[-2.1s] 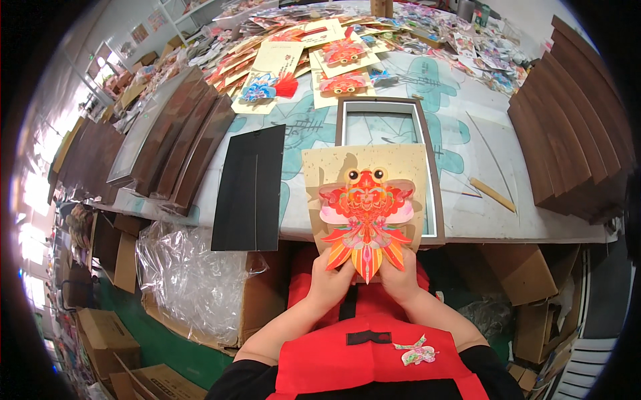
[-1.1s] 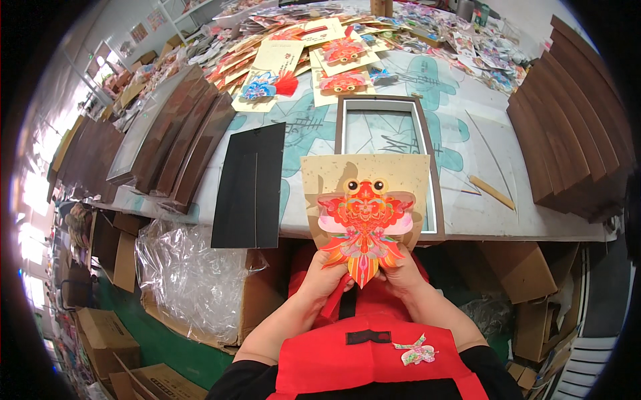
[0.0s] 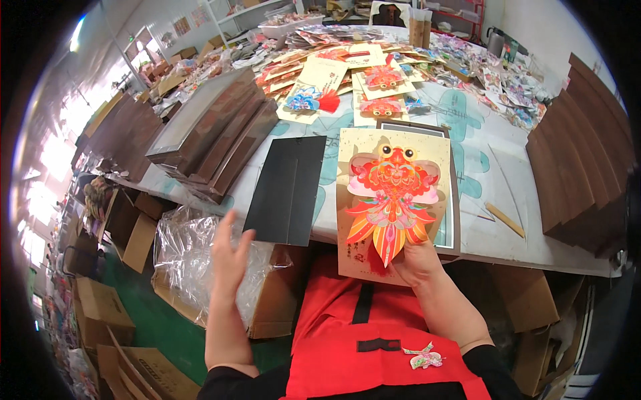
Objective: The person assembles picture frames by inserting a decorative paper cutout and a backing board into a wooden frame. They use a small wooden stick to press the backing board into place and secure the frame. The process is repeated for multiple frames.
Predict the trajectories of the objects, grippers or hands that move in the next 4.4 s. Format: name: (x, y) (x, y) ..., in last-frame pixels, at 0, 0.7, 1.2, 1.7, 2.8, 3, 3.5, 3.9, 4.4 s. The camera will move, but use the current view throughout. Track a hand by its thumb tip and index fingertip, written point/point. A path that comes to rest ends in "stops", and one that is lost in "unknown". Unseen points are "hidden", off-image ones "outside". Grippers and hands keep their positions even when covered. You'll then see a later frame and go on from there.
cream card with red goldfish cutout: (393, 203) (363, 156) (355, 141) (351, 139) (356, 186) (353, 222) (321, 230) (306, 204) (400, 169)
left hand: (246, 233)/(232, 208) (304, 128)/(319, 125) (287, 108)/(302, 103) (282, 103)/(296, 96) (304, 144)/(322, 142) (338, 168)/(348, 167) (326, 163)/(348, 157) (233, 165)/(264, 148) (272, 188)/(284, 179)
right hand: (401, 219)/(386, 204) (376, 236)/(370, 245) (357, 225)/(351, 205) (355, 256)/(342, 242) (392, 187)/(380, 175) (355, 218)/(352, 197) (350, 217)/(350, 219) (365, 185)/(359, 176) (460, 170)/(456, 158)

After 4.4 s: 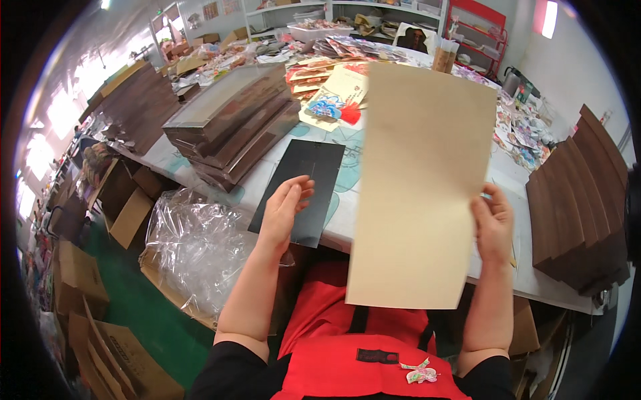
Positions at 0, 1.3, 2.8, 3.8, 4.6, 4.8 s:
cream card with red goldfish cutout: (421, 188) (426, 207) (450, 198) (450, 198) hidden hidden
black backing board: (306, 180) (301, 194) (401, 197) (426, 204) (423, 201) (424, 198)
left hand: (296, 185)/(307, 178) (261, 225)/(254, 212) (353, 212)/(356, 201) (383, 229)/(379, 207) (397, 262)/(401, 237) (394, 256)/(399, 235)
right hand: (474, 197)/(472, 186) (459, 203)/(457, 198) (437, 267)/(436, 258) (453, 232)/(456, 216) (441, 268)/(445, 243) (443, 261)/(446, 242)

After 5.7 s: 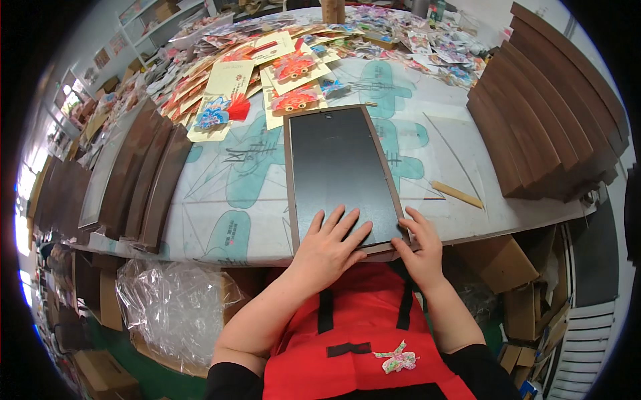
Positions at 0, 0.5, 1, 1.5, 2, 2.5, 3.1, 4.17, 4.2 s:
left hand: (360, 255)/(367, 223) (360, 246)/(369, 221) (361, 243)/(368, 220) (359, 244)/(366, 221) (358, 241)/(363, 220) (355, 242)/(362, 218) (359, 243)/(368, 218) (364, 216)/(372, 194) (364, 214)/(372, 192)
right hand: (397, 241)/(400, 225) (388, 257)/(387, 246) (384, 253)/(384, 244) (391, 259)/(387, 248) (390, 253)/(389, 240) (389, 255)/(384, 243) (388, 257)/(384, 244) (387, 253)/(388, 239) (387, 253)/(388, 239)

